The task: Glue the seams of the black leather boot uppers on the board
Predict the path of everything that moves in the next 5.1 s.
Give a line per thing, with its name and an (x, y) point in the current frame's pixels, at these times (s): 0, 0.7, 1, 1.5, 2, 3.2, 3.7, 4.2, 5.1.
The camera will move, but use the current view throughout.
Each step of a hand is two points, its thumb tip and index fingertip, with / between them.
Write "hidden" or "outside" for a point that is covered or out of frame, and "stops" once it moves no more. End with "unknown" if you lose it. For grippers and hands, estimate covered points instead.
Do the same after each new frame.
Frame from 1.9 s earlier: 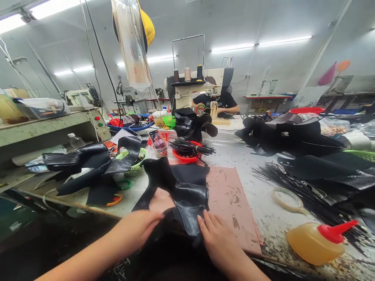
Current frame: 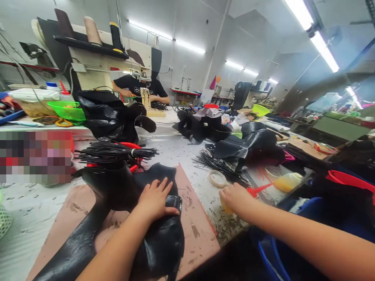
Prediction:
glue bottle with red nozzle: hidden (202, 160) (199, 161) (199, 161) (199, 161) (202, 171) (208, 181) (209, 185) (214, 206)
left hand: (177, 210)/(171, 183) (177, 215)/(171, 184) (177, 214)/(171, 184) (177, 214)/(171, 184) (177, 214)/(171, 184) (178, 214)/(171, 183) (179, 214)/(172, 183) (177, 215)/(170, 183) (175, 227)/(172, 184)

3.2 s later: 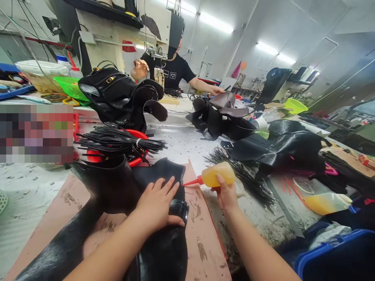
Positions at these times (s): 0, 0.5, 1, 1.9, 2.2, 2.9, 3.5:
glue bottle with red nozzle: (217, 176) (223, 190) (225, 196) (229, 223) (232, 232) (236, 239) (237, 193)
left hand: (182, 224)/(178, 183) (183, 224)/(178, 184) (182, 226)/(177, 183) (178, 239)/(179, 185) stops
right hand: (217, 174)/(217, 172) (223, 188)/(223, 180) (225, 195)/(226, 185) (231, 222)/(232, 204) (235, 231)/(233, 210) (239, 241)/(235, 215) (222, 194)/(241, 179)

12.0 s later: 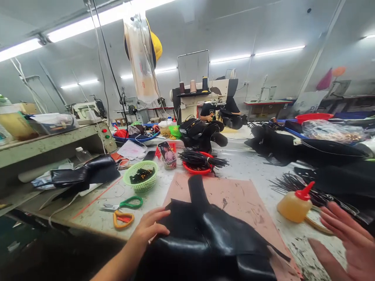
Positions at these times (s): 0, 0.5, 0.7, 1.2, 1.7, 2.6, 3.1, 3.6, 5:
black leather boot upper: (208, 234) (192, 248) (194, 252) (195, 256) outside outside outside outside outside

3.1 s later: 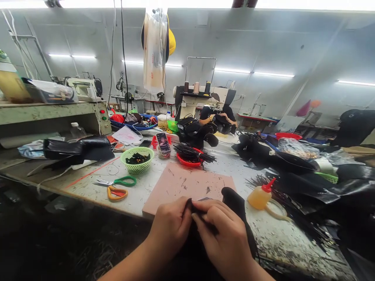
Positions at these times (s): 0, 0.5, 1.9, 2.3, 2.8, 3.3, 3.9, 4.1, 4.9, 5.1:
black leather boot upper: (202, 238) (202, 237) (206, 238) (208, 240) (208, 237) (202, 227) (197, 231) (200, 230) (209, 238) (209, 237)
left hand: (188, 206)/(191, 217) (191, 210)/(191, 222) (195, 221)/(200, 220) (197, 220)/(202, 211) (198, 222)/(204, 215) (194, 201)/(207, 191) (184, 206)/(189, 199) (190, 199)/(192, 196) (200, 199)/(209, 194) (202, 199)/(210, 194)
right hand: (202, 213)/(202, 230) (201, 216)/(195, 226) (202, 214)/(196, 221) (200, 213)/(193, 219) (200, 215)/(192, 222) (217, 240)/(212, 252) (201, 220)/(209, 224) (206, 216)/(211, 224) (210, 195)/(212, 194) (211, 194)/(214, 194)

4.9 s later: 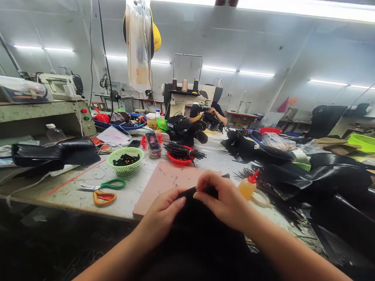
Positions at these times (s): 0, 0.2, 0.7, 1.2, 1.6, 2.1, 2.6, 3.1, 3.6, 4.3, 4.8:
black leather boot upper: (196, 234) (197, 233) (194, 231) (195, 229) (197, 232) (195, 240) (196, 239) (201, 237) (203, 236) (207, 232) (201, 217)
left hand: (188, 198)/(197, 192) (189, 198)/(198, 191) (189, 198)/(197, 195) (183, 199)/(189, 202) (184, 199)/(188, 200) (191, 208)/(195, 211) (192, 208)/(199, 204) (196, 204)/(201, 202) (198, 206)/(201, 202) (199, 204)/(196, 200) (179, 195)/(176, 186)
right hand: (197, 193)/(199, 191) (198, 192)/(201, 191) (198, 194)/(200, 194) (200, 196)/(202, 194) (203, 194)/(205, 196) (198, 202)/(198, 205) (197, 199)/(198, 201) (209, 195)/(204, 196) (206, 195)/(202, 196) (202, 193)/(200, 193) (216, 264)/(220, 252)

